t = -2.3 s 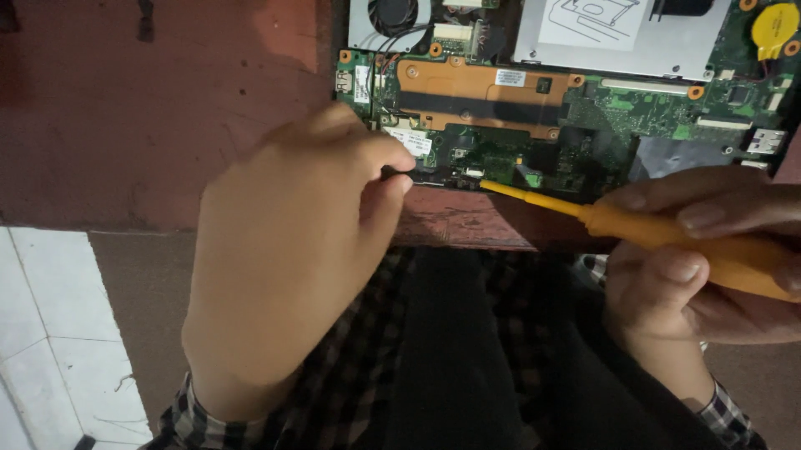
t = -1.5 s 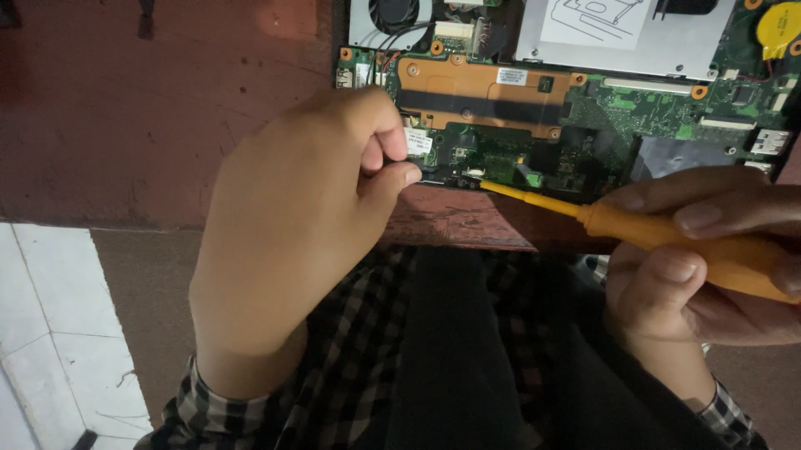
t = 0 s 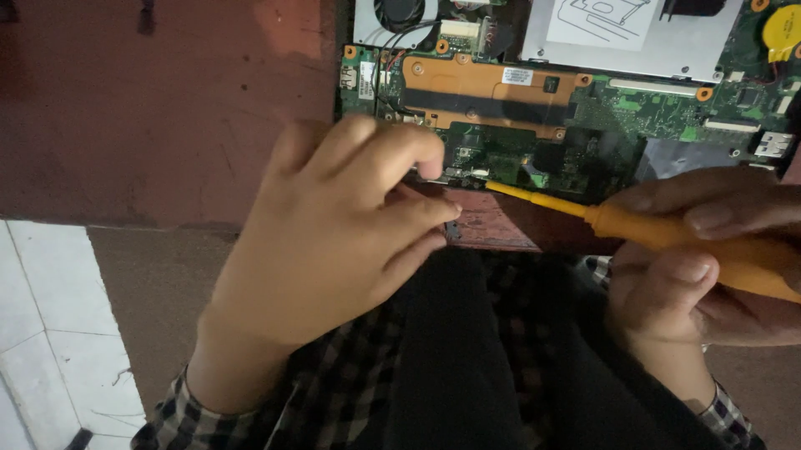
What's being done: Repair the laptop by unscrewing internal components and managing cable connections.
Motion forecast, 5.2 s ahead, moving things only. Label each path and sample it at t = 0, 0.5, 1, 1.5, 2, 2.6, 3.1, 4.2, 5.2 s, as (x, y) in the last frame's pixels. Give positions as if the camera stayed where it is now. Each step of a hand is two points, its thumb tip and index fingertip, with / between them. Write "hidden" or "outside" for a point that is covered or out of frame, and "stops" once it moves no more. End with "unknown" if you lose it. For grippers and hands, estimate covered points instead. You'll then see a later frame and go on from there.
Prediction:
yellow screwdriver with red cap: (666, 234) (667, 235) (681, 233) (676, 223) (676, 222) (673, 223) (678, 227) (682, 232) (675, 230)
short black flex cable: (452, 228) (448, 247) (453, 194) (444, 171) (451, 169) (441, 179) (430, 170) (441, 165) (434, 173)
left hand: (433, 223)/(427, 224) (434, 218)/(414, 244) (444, 202)/(434, 194) (410, 163)/(426, 143) (418, 159)/(435, 137) (409, 176)/(419, 169) (403, 163)/(417, 151) (401, 130)/(397, 184) (387, 157)/(397, 167)
right hand: (698, 250)/(788, 238) (715, 252)/(773, 215) (735, 252)/(739, 215) (738, 245)/(748, 215) (735, 240)/(744, 210) (727, 239)/(771, 203) (721, 240)/(787, 190) (726, 248)/(761, 208) (726, 247)/(752, 224)

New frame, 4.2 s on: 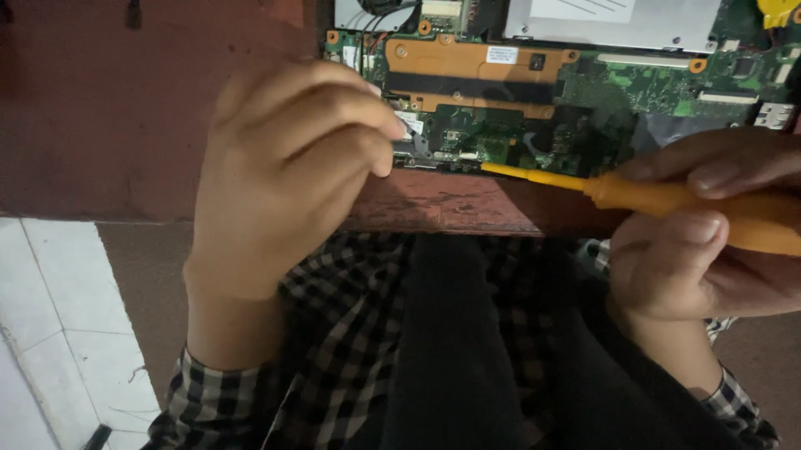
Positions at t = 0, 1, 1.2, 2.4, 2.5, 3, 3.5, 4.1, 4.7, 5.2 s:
short black flex cable: (419, 144) (413, 153) (437, 157) (430, 155) (417, 151) (405, 146) (406, 148) (418, 155) stops
left hand: (378, 109)/(375, 164) (365, 137)/(374, 146) (392, 149)/(394, 161) (390, 122)/(395, 155) (378, 101)/(390, 143) (355, 121)/(369, 157) (358, 119)/(371, 150) (378, 130)/(383, 161) (399, 133)/(390, 158) (395, 131)/(389, 162)
right hand: (710, 214)/(748, 172) (710, 214)/(737, 189) (717, 213)/(722, 178) (721, 216)/(716, 193) (721, 215)/(718, 190) (714, 212)/(722, 185) (708, 215)/(725, 185) (711, 211)/(726, 178) (717, 212)/(717, 181) (721, 211)/(724, 182)

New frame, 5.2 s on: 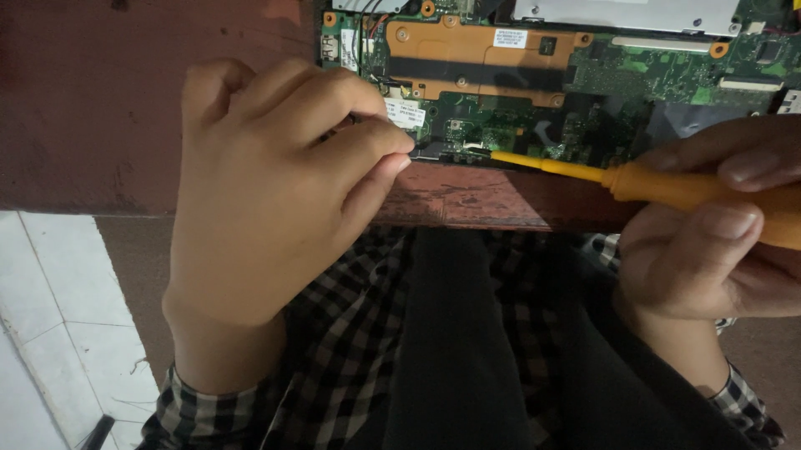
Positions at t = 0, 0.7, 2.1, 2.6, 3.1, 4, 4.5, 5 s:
yellow screwdriver with red cap: (680, 191) (676, 190) (664, 190) (662, 190) (661, 191) (649, 214) (646, 206) (646, 206)
left hand: (398, 121)/(391, 154) (402, 128)/(392, 157) (389, 143)/(384, 157) (387, 140)/(385, 151) (389, 146)/(418, 165) (396, 133)/(396, 168) (400, 134)/(383, 174) (395, 144)/(387, 163)
right hand: (749, 209)/(750, 177) (742, 208)/(737, 175) (718, 210)/(734, 182) (718, 208)/(716, 184) (710, 208)/(723, 181) (659, 214)/(670, 203) (661, 190)/(657, 203) (662, 200)/(661, 198)

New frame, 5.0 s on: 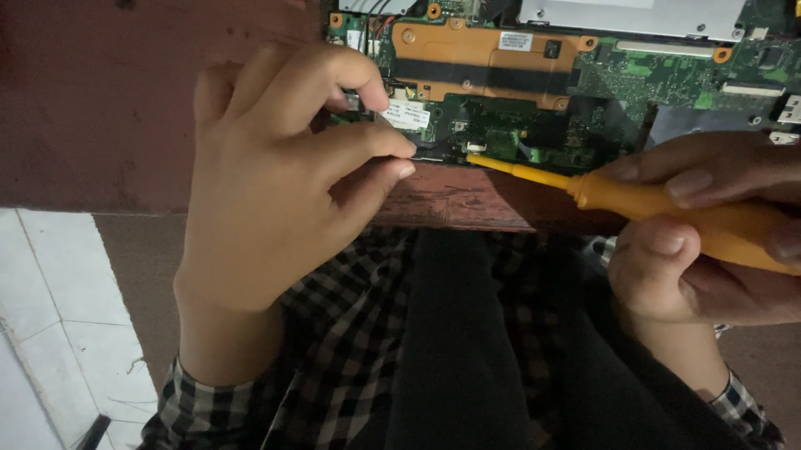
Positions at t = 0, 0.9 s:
yellow screwdriver with red cap: (655, 206) (624, 218)
left hand: (404, 142)/(396, 161) (406, 139)/(379, 157)
right hand: (672, 199)/(669, 198) (634, 232)/outside

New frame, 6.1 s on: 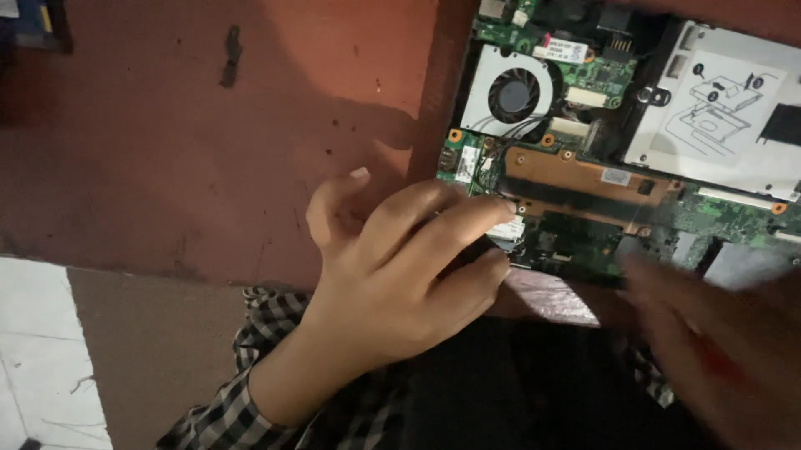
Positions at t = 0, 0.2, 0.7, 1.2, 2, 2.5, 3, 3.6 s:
yellow screwdriver with red cap: (723, 360) (647, 307) (636, 294) (631, 290) (628, 287) (627, 288) (614, 286) (614, 288)
left hand: (495, 234)/(479, 274) (499, 232)/(495, 266) (488, 232)/(494, 271) (495, 233)/(494, 269) (511, 232)/(507, 266) (511, 232)/(502, 271) (524, 247)/(506, 262) (482, 236)/(494, 269)
right hand: (654, 295)/(623, 261) (569, 254)/(576, 240) (558, 252)/(564, 255) (559, 249)/(564, 259) (562, 248)/(570, 259) (570, 246)/(567, 261) (559, 251)/(562, 268) (557, 248)/(553, 264)

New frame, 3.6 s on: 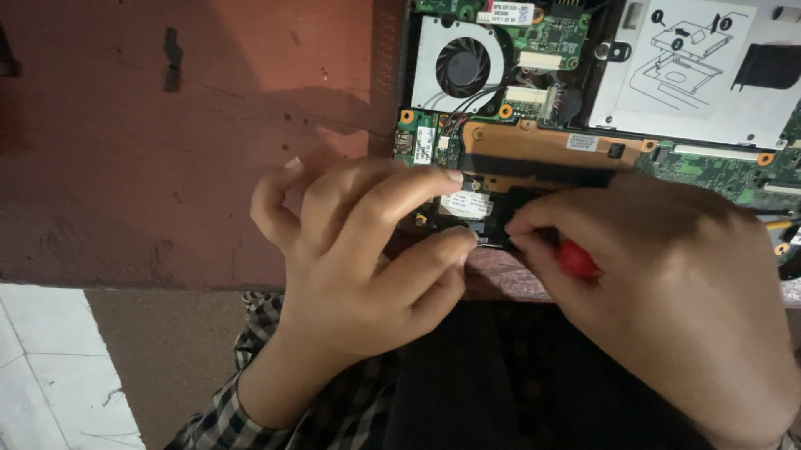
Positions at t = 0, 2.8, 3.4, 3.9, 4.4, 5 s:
yellow screwdriver with red cap: (583, 260) outside outside outside outside outside
short black flex cable: (173, 60) (186, 86) (219, 100) (188, 143) (352, 234) hidden
left hand: (436, 217)/(451, 250) (204, 113)/(181, 95) (209, 116)/(204, 107) (208, 160)/(190, 135) (340, 234)/(338, 213) (782, 213)/(797, 259)
right hand: (523, 224)/(521, 240) outside outside outside outside outside

